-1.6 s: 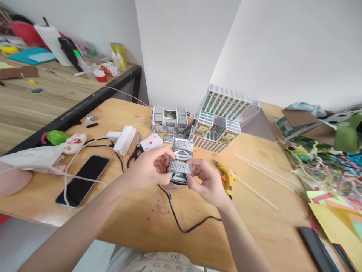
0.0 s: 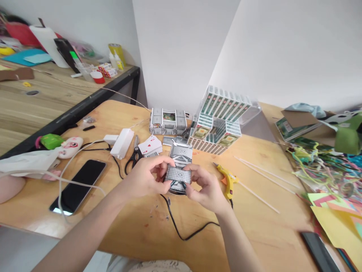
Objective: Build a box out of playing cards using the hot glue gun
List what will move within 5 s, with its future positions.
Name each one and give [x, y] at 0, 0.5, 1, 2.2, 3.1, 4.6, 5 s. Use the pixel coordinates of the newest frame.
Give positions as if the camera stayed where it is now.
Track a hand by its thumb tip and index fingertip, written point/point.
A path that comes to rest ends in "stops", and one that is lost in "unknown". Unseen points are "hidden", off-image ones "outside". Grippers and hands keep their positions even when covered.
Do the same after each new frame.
grey playing-card box: [179, 168] [180, 168] [178, 168] [184, 168] [179, 184] [180, 180] [181, 181]
yellow hot glue gun: [227, 177] [227, 177] [227, 177] [231, 180] [211, 169] [213, 171] [217, 172]
small grey patterned card piece: [178, 175] [179, 174] [182, 168] [183, 176] [179, 196] stops
left hand: [167, 182]/[173, 170] [174, 181]/[178, 170] [180, 174]/[177, 172] [176, 172]/[185, 169] [159, 192]/[179, 186] [161, 191]/[181, 184] [164, 193]/[181, 186]
right hand: [185, 187]/[184, 172] [186, 184]/[182, 171] [192, 180]/[191, 165] [229, 183]/[228, 183] [221, 182]/[223, 176] [231, 185]/[227, 185] [235, 185]/[232, 189]

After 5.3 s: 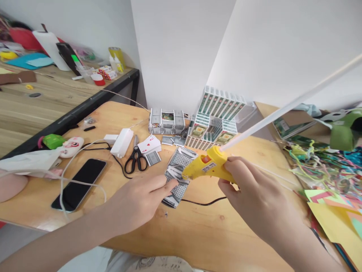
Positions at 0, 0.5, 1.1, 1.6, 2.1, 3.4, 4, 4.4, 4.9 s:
grey playing-card box: [178, 177] [178, 177] [178, 178] [178, 177] hidden [176, 162] stops
yellow hot glue gun: [209, 164] [213, 162] [208, 160] [204, 157] [218, 157] [243, 166] [244, 170] [242, 180] [237, 182]
small grey patterned card piece: [178, 190] [178, 191] [178, 191] [179, 189] hidden [174, 169] [175, 169] [174, 168] [177, 168]
right hand: [230, 177]/[226, 181] [236, 174]/[234, 183] [231, 170]/[229, 177] [229, 168]/[223, 172] [242, 169]/[240, 169] [237, 178]/[249, 176] [231, 180]/[243, 186] [227, 180]/[234, 192] [221, 186]/[227, 192]

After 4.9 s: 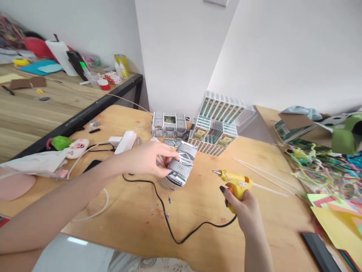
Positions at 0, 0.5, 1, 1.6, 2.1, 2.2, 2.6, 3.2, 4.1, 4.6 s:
yellow hot glue gun: [238, 184] [233, 182] [223, 187] [223, 187] [215, 182] [215, 182] [212, 182] [226, 186] [225, 185] [217, 182]
left hand: [170, 172]/[178, 168] [169, 172]/[174, 170] [174, 171]/[179, 166] [176, 183]/[180, 160] stops
right hand: [222, 188]/[228, 194] [219, 189]/[227, 196] [218, 194]/[220, 199] [216, 194]/[219, 207] [213, 192]/[217, 206] [213, 192]/[217, 207] [214, 193]/[215, 204] [226, 196]/[233, 211] [225, 196]/[232, 213] [218, 193]/[224, 206]

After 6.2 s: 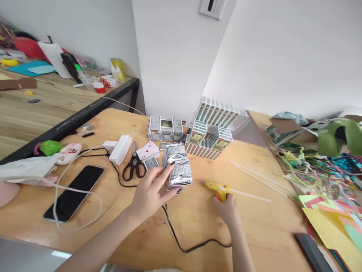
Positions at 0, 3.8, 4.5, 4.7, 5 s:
grey playing-card box: [177, 166] [169, 167] [185, 174] stops
left hand: [175, 186]/[175, 165] [148, 157]/[151, 154] [156, 168]/[154, 163] [150, 165]/[152, 165] [155, 171]/[153, 164]
right hand: [217, 195]/[222, 198] [189, 182]/[195, 169] [204, 180]/[201, 176] [205, 182]/[202, 178] [206, 182]/[203, 179]

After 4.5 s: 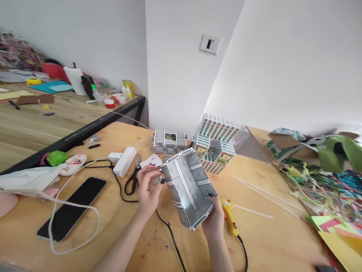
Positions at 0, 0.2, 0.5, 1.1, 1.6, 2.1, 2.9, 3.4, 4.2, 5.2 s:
grey playing-card box: [189, 188] [190, 190] [190, 191] [193, 193] [185, 188] [190, 200] [174, 199] [173, 183] [190, 174] [183, 183]
left hand: [162, 180]/[160, 175] [156, 177]/[158, 177] [161, 183]/[159, 175] [164, 188]/[164, 171] [160, 183]/[159, 166] [163, 190]/[165, 170] [166, 178]/[164, 169] [172, 181]/[159, 166] [198, 181]/[193, 163] [194, 183]/[192, 169]
right hand: [210, 195]/[206, 191] [211, 197]/[208, 192] [212, 197]/[209, 194] [215, 198]/[212, 195] [205, 197]/[203, 190] [214, 195]/[204, 197] [194, 196]/[192, 188] [168, 198]/[161, 185] [202, 172]/[196, 182] [197, 182]/[203, 170]

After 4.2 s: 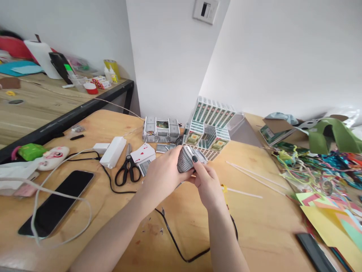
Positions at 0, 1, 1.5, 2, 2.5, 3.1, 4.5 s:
grey playing-card box: [182, 162] [175, 172] [175, 173] [175, 174] [174, 174] [173, 174] [174, 190]
left hand: [190, 169]/[185, 151] [187, 171]/[184, 158] [189, 174]/[190, 158] [189, 175]/[193, 164] [186, 174]/[192, 163] [187, 173]/[190, 163] [188, 180]/[190, 165]
right hand: [194, 159]/[188, 170] [190, 170]/[196, 158] [197, 175]/[202, 162] [197, 176]/[202, 166] [196, 172]/[201, 168] [195, 171]/[201, 166] [194, 173]/[197, 170]

